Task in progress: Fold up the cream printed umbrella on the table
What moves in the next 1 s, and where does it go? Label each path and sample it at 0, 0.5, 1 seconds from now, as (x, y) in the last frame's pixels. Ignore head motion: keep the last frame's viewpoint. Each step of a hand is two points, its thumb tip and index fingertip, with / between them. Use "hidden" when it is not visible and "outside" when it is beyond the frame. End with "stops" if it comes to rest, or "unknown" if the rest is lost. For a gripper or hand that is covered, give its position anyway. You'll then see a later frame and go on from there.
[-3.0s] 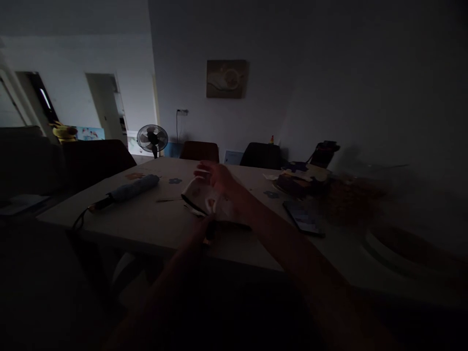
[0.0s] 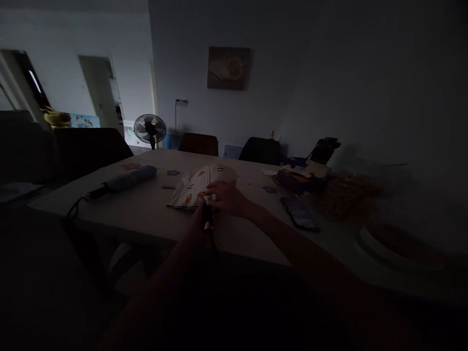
right hand: (210, 200)/(204, 197) (210, 206)/(207, 204) (243, 176)/(245, 179)

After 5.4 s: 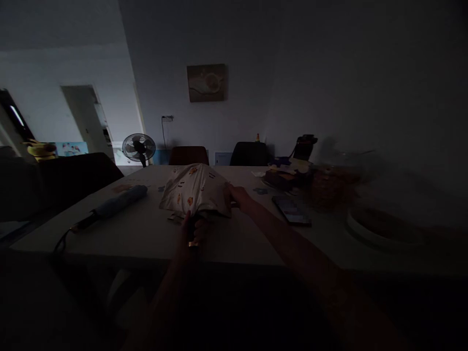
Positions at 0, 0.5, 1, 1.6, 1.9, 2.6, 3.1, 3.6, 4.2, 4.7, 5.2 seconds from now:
cream printed umbrella: (196, 191) (194, 179) (199, 159) (194, 168) (197, 172) (202, 177) (213, 183) (222, 187) (200, 176) (195, 174) (200, 175)
left hand: (191, 212)/(194, 226) (195, 201)/(200, 211) (201, 181)/(205, 192) (190, 183)/(193, 191) (192, 185)/(195, 193) (204, 188)/(205, 195) (207, 190)/(211, 201) (212, 193)/(214, 203) (190, 187)/(194, 192) (187, 186)/(192, 190) (197, 185)/(201, 196)
right hand: (224, 184)/(224, 194) (212, 181)/(209, 184) (210, 166)/(215, 166) unknown

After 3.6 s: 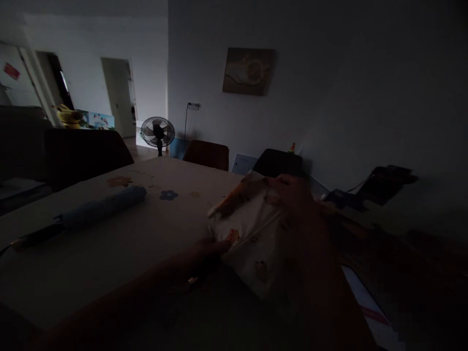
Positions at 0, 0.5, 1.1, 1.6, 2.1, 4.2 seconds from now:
cream printed umbrella: (249, 230) (218, 199) (210, 193) (218, 201) (217, 209) (233, 209)
left hand: (231, 240)/(231, 257) (199, 212)/(202, 225) (195, 208)/(200, 221) (209, 215)/(212, 236) (219, 224)/(221, 235) (226, 227)/(231, 241)
right hand: (266, 179)/(268, 187) (270, 177)/(267, 186) (234, 196)/(238, 206) (228, 158)/(228, 161) (211, 153)/(212, 160) (244, 162)/(247, 168)

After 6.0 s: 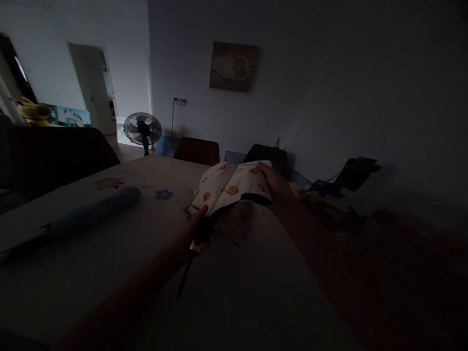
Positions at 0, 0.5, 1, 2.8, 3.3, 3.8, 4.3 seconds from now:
cream printed umbrella: (229, 189) (219, 192) (215, 195) (233, 213) (232, 213) (229, 208) (205, 195)
left hand: (209, 207)/(217, 222) (206, 208)/(209, 218) (209, 211)/(213, 217) (220, 225)/(225, 235) (238, 239)/(233, 231) (233, 237)/(228, 236) (210, 220)/(209, 226)
right hand: (257, 163)/(251, 169) (241, 155)/(243, 160) unknown

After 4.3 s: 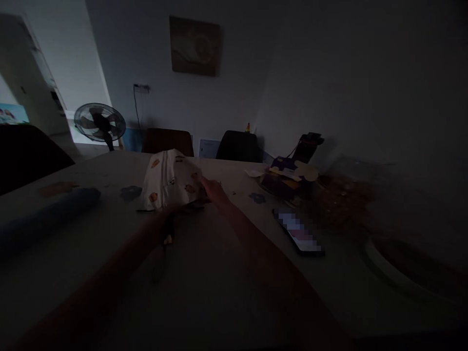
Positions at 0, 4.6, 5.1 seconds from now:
cream printed umbrella: (170, 182) (188, 191) hidden
right hand: (198, 176)/(210, 191) (195, 172)/(198, 171) (191, 153)/(194, 146)

